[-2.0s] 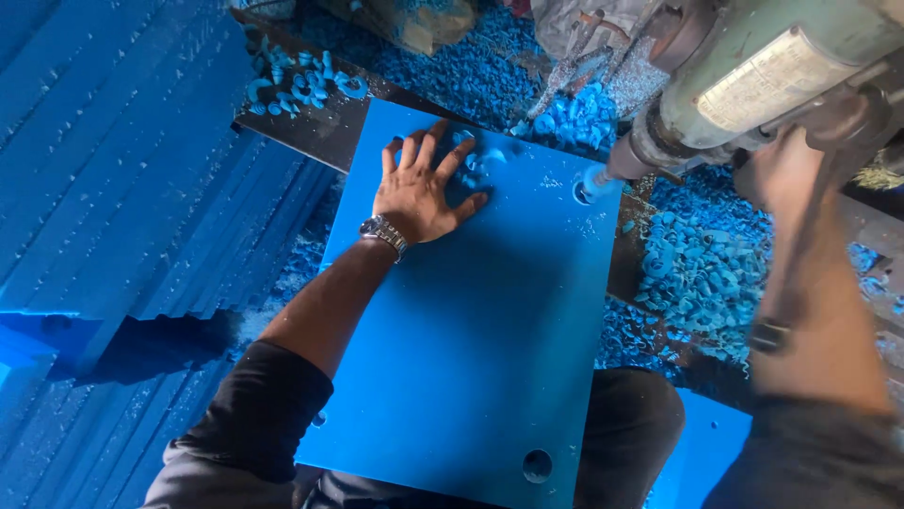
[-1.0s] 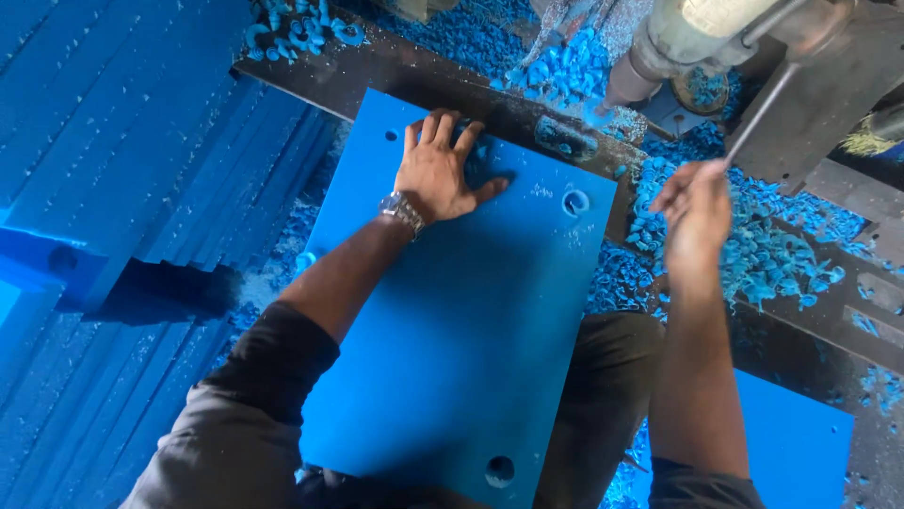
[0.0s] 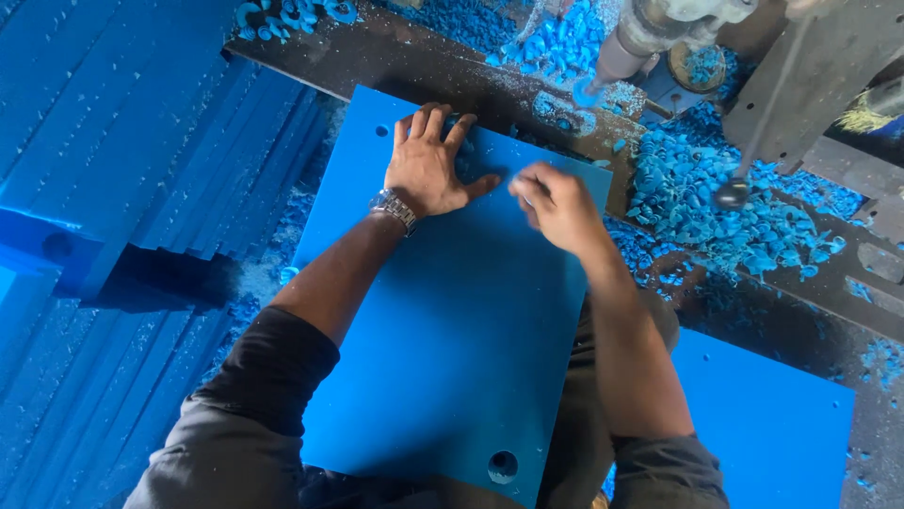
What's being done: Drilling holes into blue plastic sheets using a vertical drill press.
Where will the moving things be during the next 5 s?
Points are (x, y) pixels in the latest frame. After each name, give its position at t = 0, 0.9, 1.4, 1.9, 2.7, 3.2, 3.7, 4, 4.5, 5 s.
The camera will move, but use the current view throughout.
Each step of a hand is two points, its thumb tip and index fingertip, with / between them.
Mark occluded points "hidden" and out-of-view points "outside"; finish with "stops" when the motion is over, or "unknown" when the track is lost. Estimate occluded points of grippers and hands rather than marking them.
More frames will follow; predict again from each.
blue plastic sheet with corner holes: (441, 304) (421, 297) (430, 301) (424, 288) (399, 278) (396, 265) (395, 257) (405, 263) (439, 248) (459, 228)
drill press feed handle: (771, 96) (771, 96) (771, 96) (771, 96) (771, 96) (771, 96) (784, 77) (819, 46) (835, 73) (844, 61)
left hand: (497, 183)/(468, 113) outside/(652, 481) outside outside/(529, 507) (228, 349)/(162, 332) (271, 341)/(209, 310) (265, 320)/(204, 288) (263, 300)/(214, 268) (297, 244)/(242, 208) (321, 201)/(271, 162)
right hand: (517, 184)/(516, 195) (709, 280)/(711, 272) (558, 208)/(573, 201) (625, 248)/(644, 236) (511, 346)/(504, 354) (859, 84)/(890, 49) outside (781, 33)/(769, 48) (786, 65)/(754, 96) (787, 63)/(753, 91)

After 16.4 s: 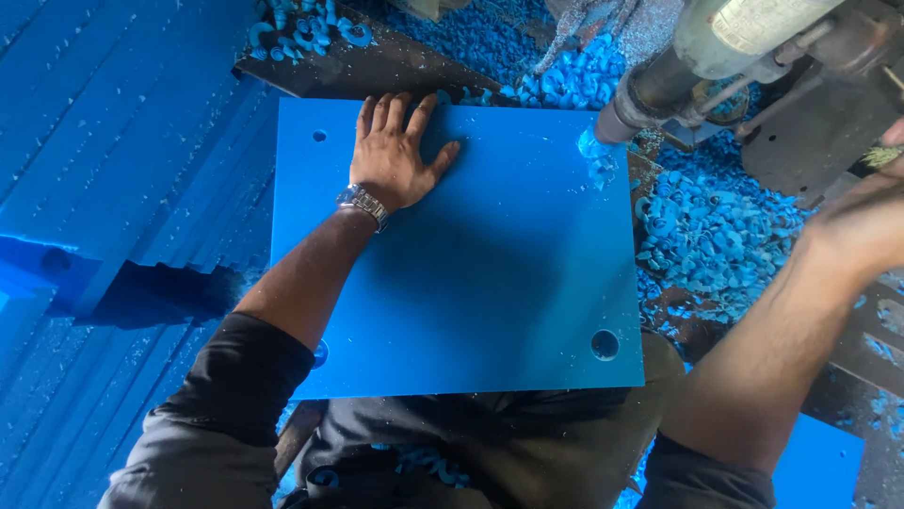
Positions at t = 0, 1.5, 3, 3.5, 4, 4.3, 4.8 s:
blue plastic sheet with corner holes: (455, 249) (450, 253) (450, 259) (453, 266) (445, 301) (443, 327) (442, 326)
drill press feed handle: hidden (861, 74) hidden (789, 123) (792, 113) stops
left hand: (453, 148)/(427, 90) (450, 148)/(423, 90) (455, 158)/(435, 96) (456, 164)/(433, 105) (449, 208)/(422, 142) (450, 237)/(428, 167) (455, 238)/(434, 167)

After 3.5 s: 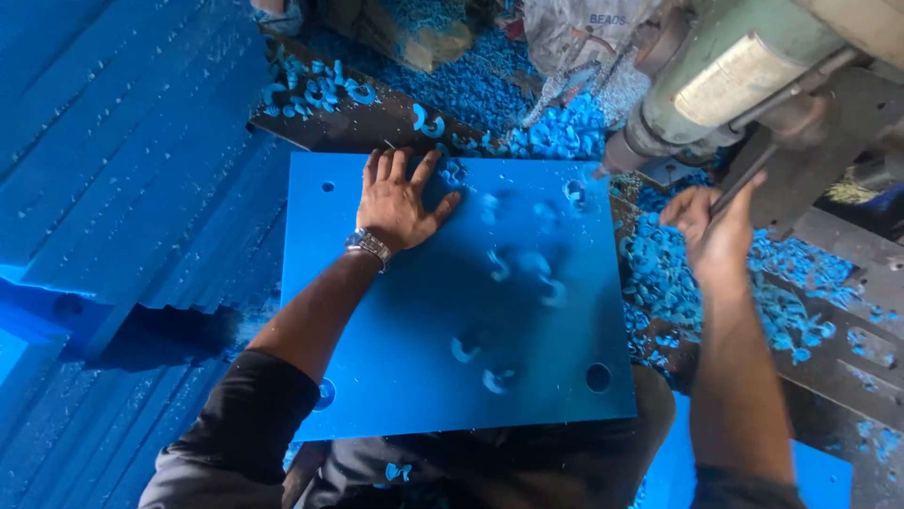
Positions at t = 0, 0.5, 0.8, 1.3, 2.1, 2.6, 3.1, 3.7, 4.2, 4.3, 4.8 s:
blue plastic sheet with corner holes: (455, 294) (448, 328) (446, 354) stops
drill press feed handle: (751, 170) (727, 183) stops
left hand: (456, 199)/(433, 145) (450, 241)/(423, 179) (452, 268)/(430, 203) (456, 268)/(435, 202) stops
right hand: (759, 172)/(705, 220) (609, 254)/(612, 251) (572, 270)/(587, 254) (584, 245)/(590, 245) (575, 258)/(585, 258) (626, 232)/(624, 247) (616, 236)/(612, 245) (544, 302)/(556, 313) (577, 281)/(590, 271) (572, 273)/(582, 271) (590, 257)/(603, 250)

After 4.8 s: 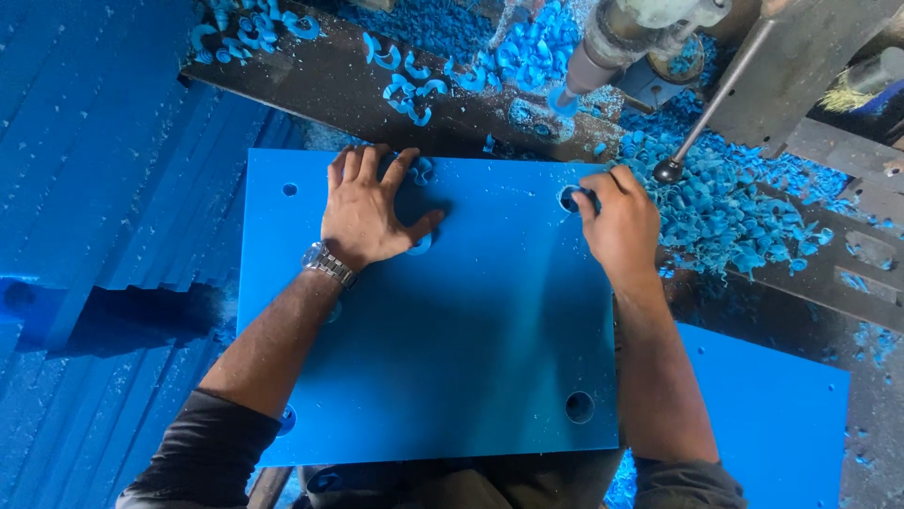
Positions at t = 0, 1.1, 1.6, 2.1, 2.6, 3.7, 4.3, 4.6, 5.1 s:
blue plastic sheet with corner holes: (428, 305) (426, 303) (427, 301) (428, 303) (426, 304) (413, 311) (386, 300) (385, 263) (364, 234)
left hand: (436, 219)/(409, 146) (436, 218)/(409, 145) (435, 217)/(408, 145) (436, 216)/(410, 144) (437, 216)/(409, 144) (443, 484)/(484, 430) (341, 430)/(384, 388) (261, 359)/(290, 319) (315, 360)/(246, 321)
right hand: (575, 194)/(588, 186) (602, 209)/(613, 202) (568, 207)/(579, 202) (571, 216)/(586, 201) (614, 188)/(615, 193) (597, 233)/(597, 218) (584, 233)/(601, 223) (555, 286)/(583, 252) (710, 204)/(725, 192)

